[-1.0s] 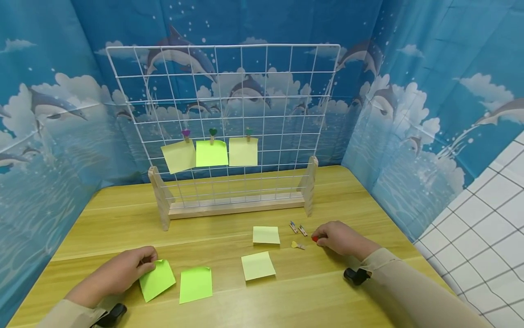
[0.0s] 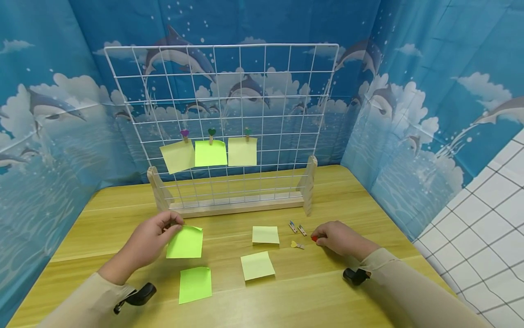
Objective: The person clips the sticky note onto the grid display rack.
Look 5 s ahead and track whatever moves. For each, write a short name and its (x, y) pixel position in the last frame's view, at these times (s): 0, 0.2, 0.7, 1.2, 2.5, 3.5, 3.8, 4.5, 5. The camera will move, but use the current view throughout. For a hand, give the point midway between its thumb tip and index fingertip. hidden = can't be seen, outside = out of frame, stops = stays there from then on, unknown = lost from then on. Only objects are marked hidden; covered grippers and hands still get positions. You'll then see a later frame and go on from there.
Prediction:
bright green sticky note: (185, 242) (200, 234) (229, 212) (251, 197) (274, 163) (275, 151) stops
left hand: (190, 227) (201, 221) (232, 203) (253, 190) (274, 151) (270, 134) stops

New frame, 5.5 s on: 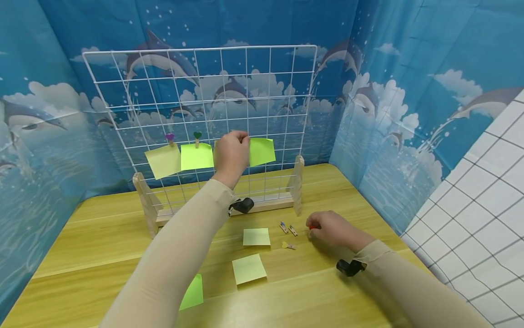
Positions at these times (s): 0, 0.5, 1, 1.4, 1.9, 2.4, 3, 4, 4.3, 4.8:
red heart clothespin: (310, 231) (301, 200) (279, 153) (268, 138) (264, 136) stops
right hand: (317, 230) (309, 200) (288, 154) (273, 138) (272, 134) (274, 134) (272, 133) stops

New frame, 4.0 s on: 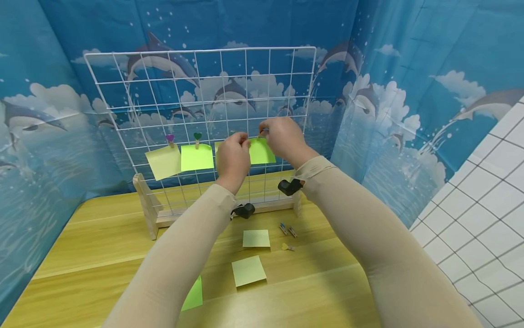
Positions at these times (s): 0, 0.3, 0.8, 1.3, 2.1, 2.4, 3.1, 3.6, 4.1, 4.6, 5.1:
left hand: (257, 137) (257, 137) (257, 138) (256, 138) (257, 139) (259, 144) (260, 166) (252, 192) (250, 203) (249, 210) unknown
right hand: (268, 133) (269, 133) (269, 133) (269, 131) (268, 128) (268, 128) (271, 131) (287, 153) (294, 170) (294, 188) (294, 204)

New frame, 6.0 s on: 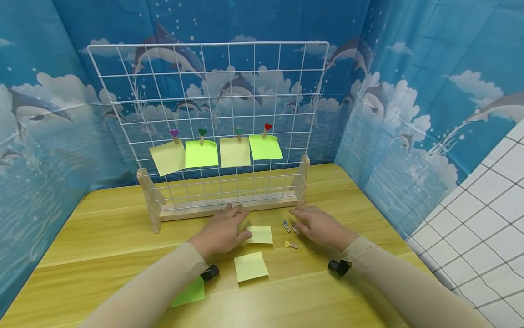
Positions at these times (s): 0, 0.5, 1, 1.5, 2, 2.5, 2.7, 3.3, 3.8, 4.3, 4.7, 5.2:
pale yellow sticky note: (260, 235) (260, 235) (260, 235) (260, 235) (260, 234) (260, 235) (260, 234) (261, 235) (262, 236) (261, 235) (263, 231) (277, 215)
right hand: (300, 218) (300, 223) (301, 226) (303, 228) stops

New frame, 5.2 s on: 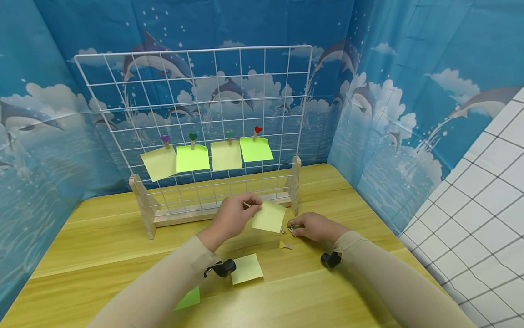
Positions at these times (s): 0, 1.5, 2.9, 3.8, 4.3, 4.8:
pale yellow sticky note: (269, 216) (288, 153) (285, 148) stops
teal heart clothespin: (292, 231) (292, 231) (291, 231) (297, 229) (298, 210) (302, 164)
left hand: (270, 206) (284, 142) (281, 133) stops
right hand: (298, 230) (298, 229) (298, 230) (304, 231) (305, 209) (311, 163)

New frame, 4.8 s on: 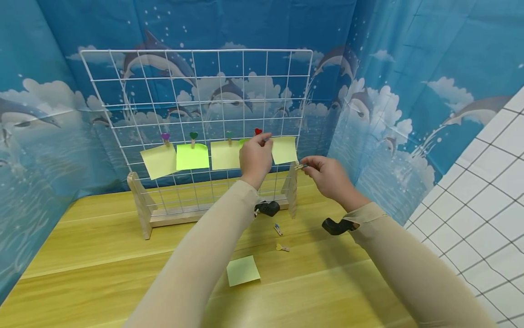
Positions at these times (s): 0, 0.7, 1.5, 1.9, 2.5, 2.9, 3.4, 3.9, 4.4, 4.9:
teal heart clothespin: (300, 167) (296, 136) (289, 134) stops
right hand: (310, 165) (301, 134) (296, 133) (295, 133) (295, 133) stops

